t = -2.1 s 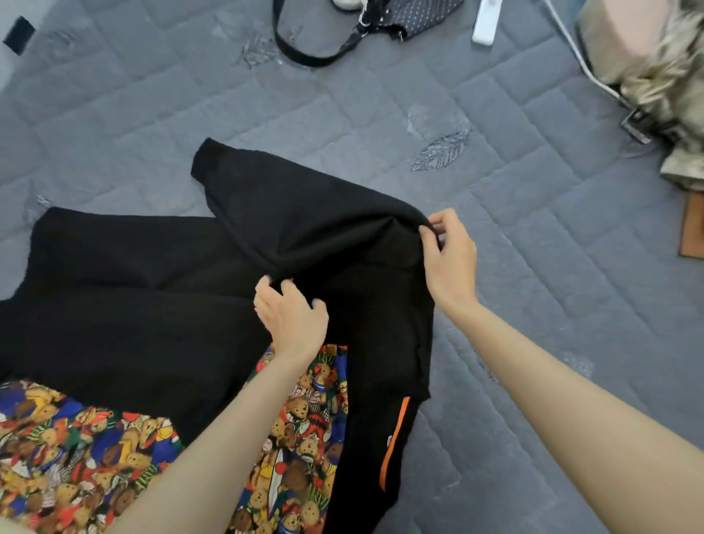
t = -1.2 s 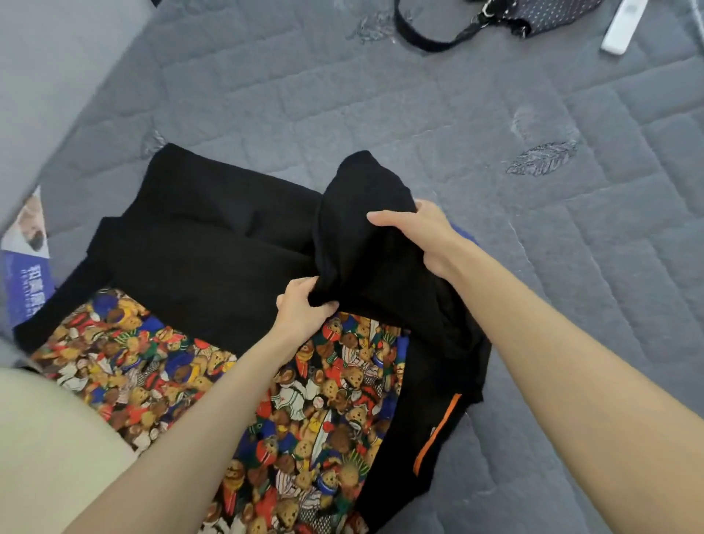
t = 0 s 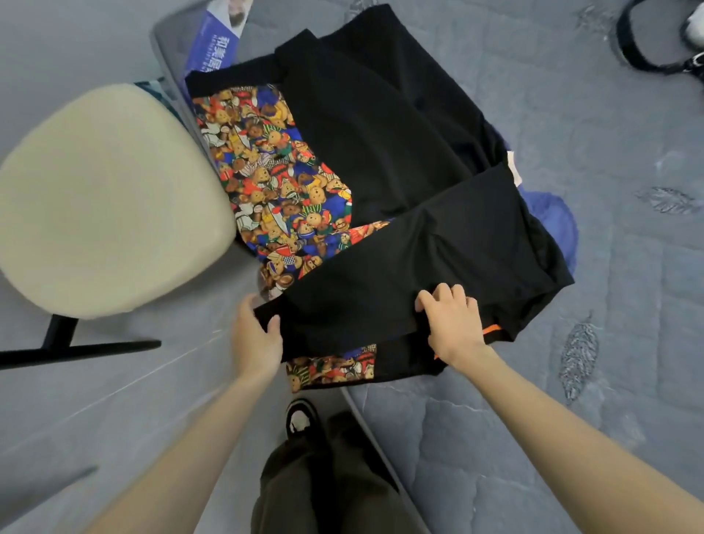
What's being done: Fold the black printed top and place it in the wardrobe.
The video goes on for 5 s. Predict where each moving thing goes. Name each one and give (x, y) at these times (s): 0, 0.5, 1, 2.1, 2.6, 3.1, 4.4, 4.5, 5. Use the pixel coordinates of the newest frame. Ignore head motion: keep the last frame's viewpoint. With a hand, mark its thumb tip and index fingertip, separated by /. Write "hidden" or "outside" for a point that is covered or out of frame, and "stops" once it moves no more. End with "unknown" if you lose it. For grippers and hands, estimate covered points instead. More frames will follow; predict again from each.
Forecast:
black top with teddy bear print: (368, 215) (365, 222) (385, 241) (429, 287) (389, 233) (380, 223) (419, 267) (416, 254) (371, 203)
left hand: (276, 314)/(257, 299) (379, 393)/(375, 319) (366, 356)/(382, 313) (360, 396)/(367, 384) (305, 231)/(301, 222) (347, 282)/(334, 245) (328, 303)/(333, 298) (313, 270)/(309, 281) (304, 164)/(305, 139)
right hand: (435, 322)/(420, 298) (483, 342)/(455, 283) (481, 323)/(462, 289) (552, 368)/(527, 348) (465, 197)/(457, 176) (424, 258)/(439, 223) (503, 272)/(489, 276) (507, 238)/(495, 247) (427, 136)/(421, 120)

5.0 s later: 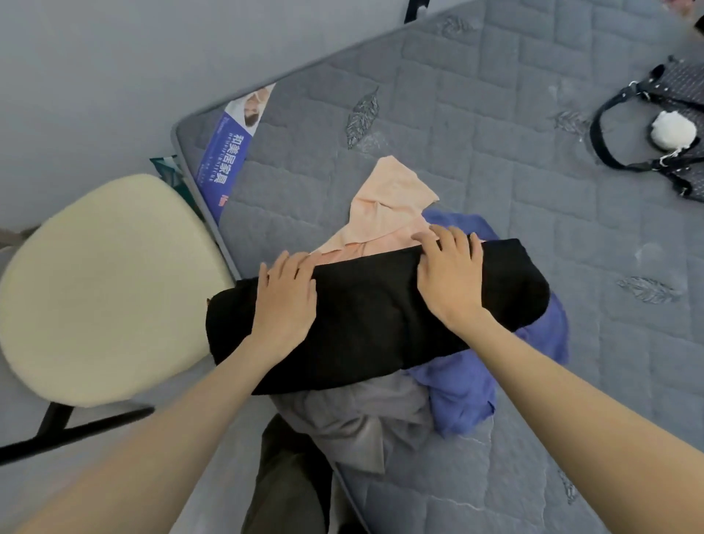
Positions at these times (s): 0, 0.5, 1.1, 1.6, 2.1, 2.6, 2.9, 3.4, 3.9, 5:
black top with teddy bear print: (374, 314) (370, 295) (386, 303) (396, 295) outside outside outside outside outside outside
left hand: (312, 278)/(313, 253) (334, 321)/(322, 282) (402, 258)/(381, 245) (455, 234)/(415, 219) outside/(683, 319) outside outside outside outside outside
right hand: (425, 255)/(420, 237) (412, 295)/(440, 266) (417, 320)/(425, 340) (478, 301)/(453, 313) outside outside outside outside outside outside

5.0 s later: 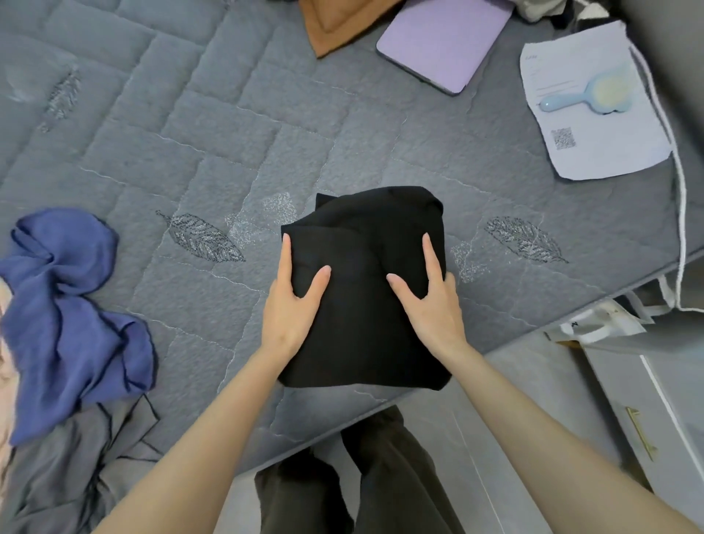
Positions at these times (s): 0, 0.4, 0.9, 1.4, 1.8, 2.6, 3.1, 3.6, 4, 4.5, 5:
black top with teddy bear print: (365, 288) (406, 351) outside hidden hidden hidden hidden hidden hidden hidden hidden
left hand: (328, 266)/(284, 230) (364, 324)/(315, 242) unknown
right hand: (391, 269)/(432, 228) (466, 361)/(550, 317) unknown

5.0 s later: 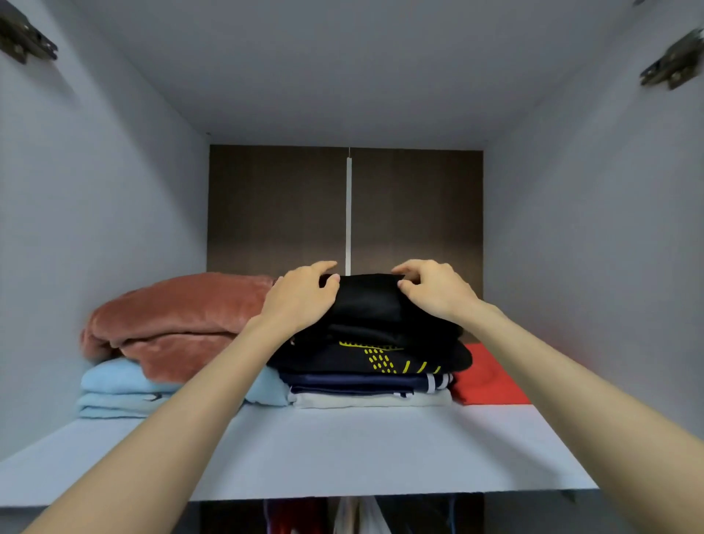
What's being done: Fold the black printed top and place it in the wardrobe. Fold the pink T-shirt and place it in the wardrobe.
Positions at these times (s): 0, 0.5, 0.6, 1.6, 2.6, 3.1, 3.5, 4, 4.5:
left hand: (335, 272)/(335, 257) (346, 350)/(354, 310) (349, 386)/(361, 339) unknown
right hand: (401, 280)/(390, 270) (440, 366)/(415, 344) (465, 406)/(437, 378) unknown

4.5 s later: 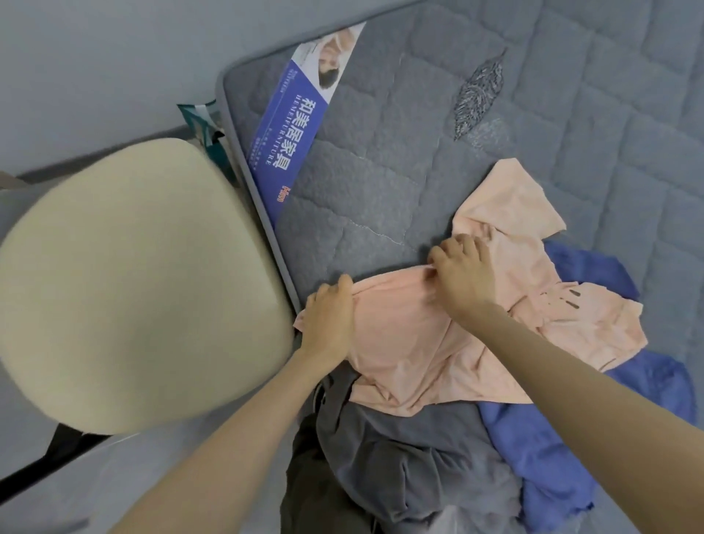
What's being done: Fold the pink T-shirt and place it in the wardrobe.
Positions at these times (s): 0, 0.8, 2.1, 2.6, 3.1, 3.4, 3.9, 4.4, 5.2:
pink T-shirt: (468, 319) (432, 166) (486, 339) (508, 419) (508, 419) (495, 374) (477, 350) (460, 355) (484, 366)
right hand: (444, 268)/(436, 255) outside outside outside outside/(523, 490) (388, 391)/(368, 368) (333, 355)/(331, 328) (307, 375)/(313, 369) (386, 364)/(410, 380)

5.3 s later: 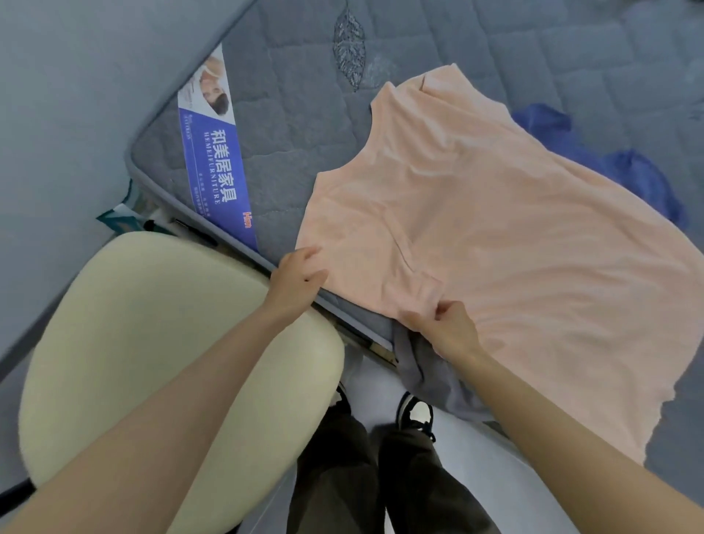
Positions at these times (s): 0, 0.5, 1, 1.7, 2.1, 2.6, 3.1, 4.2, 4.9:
pink T-shirt: (495, 251) (498, 252) (502, 249) (481, 225) (482, 228) (515, 198) (502, 247) (478, 246) (558, 273)
left hand: (321, 270)/(316, 246) (305, 269)/(300, 267) (350, 261)/(365, 241) (435, 104)/(437, 82) (439, 85)/(430, 73) (485, 58)/(485, 61) (450, 135)/(445, 158) (326, 202)/(319, 203) (516, 292)/(517, 270)
right hand: (404, 311)/(427, 316) (430, 323)/(438, 328) (443, 291)/(432, 287) (521, 114)/(517, 105) (494, 123)/(503, 114) (557, 97)/(561, 80) (502, 163)/(498, 150) (405, 103)/(404, 101) (592, 175)/(587, 163)

